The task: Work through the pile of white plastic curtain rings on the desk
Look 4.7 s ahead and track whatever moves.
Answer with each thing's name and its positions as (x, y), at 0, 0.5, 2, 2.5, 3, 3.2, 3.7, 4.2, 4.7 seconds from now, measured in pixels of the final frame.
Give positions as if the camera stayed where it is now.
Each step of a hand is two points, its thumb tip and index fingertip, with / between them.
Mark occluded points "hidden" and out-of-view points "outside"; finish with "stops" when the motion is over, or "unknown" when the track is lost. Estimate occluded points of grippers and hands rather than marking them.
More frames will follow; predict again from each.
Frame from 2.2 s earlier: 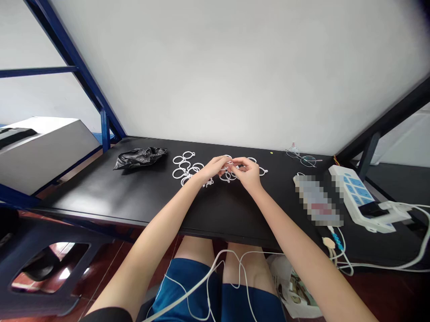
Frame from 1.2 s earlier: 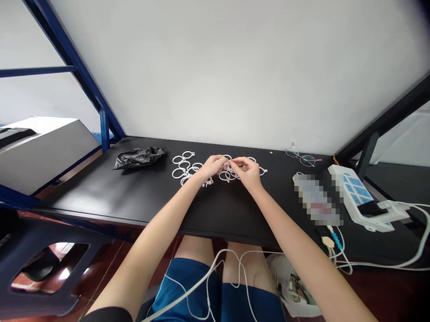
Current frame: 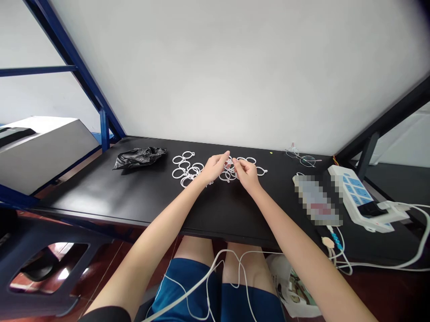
left hand: (231, 152)/(227, 166) (232, 156)/(231, 169) (233, 154)/(233, 168) (235, 154)/(237, 167) (232, 152)/(233, 166) (232, 153)/(231, 166) stops

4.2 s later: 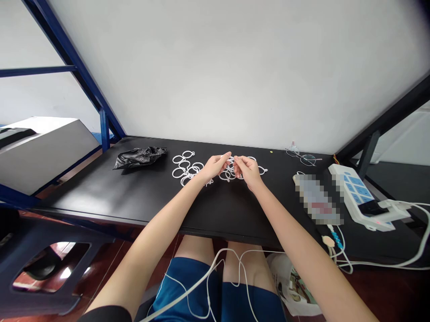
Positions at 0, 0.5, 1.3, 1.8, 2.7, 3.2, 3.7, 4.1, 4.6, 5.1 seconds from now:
left hand: (232, 151)/(229, 166) (231, 151)/(229, 165) (233, 153)/(229, 166) (233, 154)/(232, 162) (233, 160)/(229, 160) (232, 164)/(229, 162) (226, 161)/(226, 159) (218, 166)/(218, 162) (216, 165)/(214, 162) (215, 165)/(214, 165)

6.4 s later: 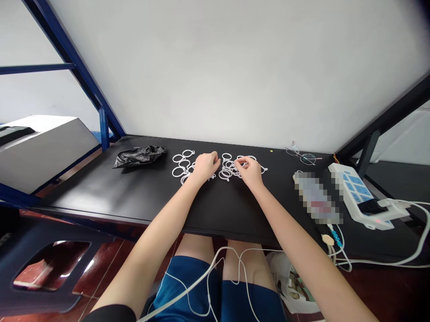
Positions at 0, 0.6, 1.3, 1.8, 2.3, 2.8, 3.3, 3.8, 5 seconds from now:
white plastic curtain ring: (217, 165) (214, 154) (217, 157) (219, 158) (224, 160) stops
left hand: (220, 160)/(216, 163) (216, 156)/(217, 153) (222, 156)/(221, 155) (226, 155)/(221, 158) (230, 154)/(226, 155) (229, 155)/(229, 153) (231, 160)/(230, 155) stops

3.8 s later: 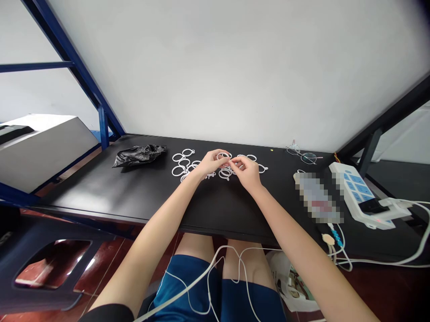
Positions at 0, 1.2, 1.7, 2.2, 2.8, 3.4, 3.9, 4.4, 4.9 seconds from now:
left hand: (231, 158)/(231, 155) (232, 159)/(230, 155) (233, 159)/(231, 156) (233, 157)/(231, 156) (234, 154)/(230, 161) stops

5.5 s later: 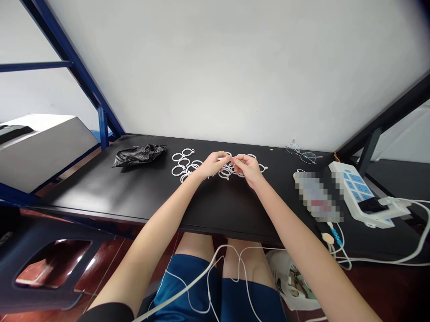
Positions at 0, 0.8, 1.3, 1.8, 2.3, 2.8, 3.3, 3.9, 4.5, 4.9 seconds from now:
left hand: (233, 156)/(231, 163) (233, 155)/(229, 161) (234, 156)/(230, 162) (233, 159)/(228, 161) (231, 163)/(227, 161) (221, 163)/(225, 160) (213, 161)/(219, 158) (208, 170)/(216, 170) (211, 165)/(216, 168) (213, 166)/(219, 169)

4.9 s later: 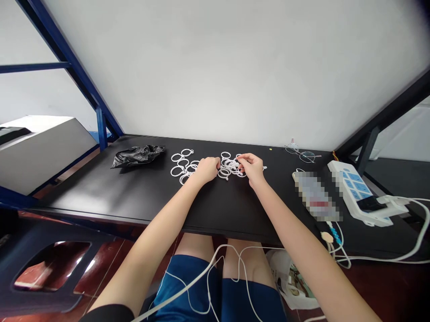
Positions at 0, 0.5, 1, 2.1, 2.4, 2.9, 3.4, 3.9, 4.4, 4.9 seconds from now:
white plastic curtain ring: (217, 169) (220, 167) (217, 163) (228, 163) stops
left hand: (212, 167)/(218, 169) (219, 164)/(221, 169) (216, 159)/(217, 165) (232, 157)/(230, 156) (234, 161)/(230, 157) (233, 161)/(232, 159) (233, 157)/(232, 159) stops
right hand: (239, 159)/(239, 159) (239, 159)/(240, 158) (240, 159)/(240, 158) (233, 156)/(234, 157) stops

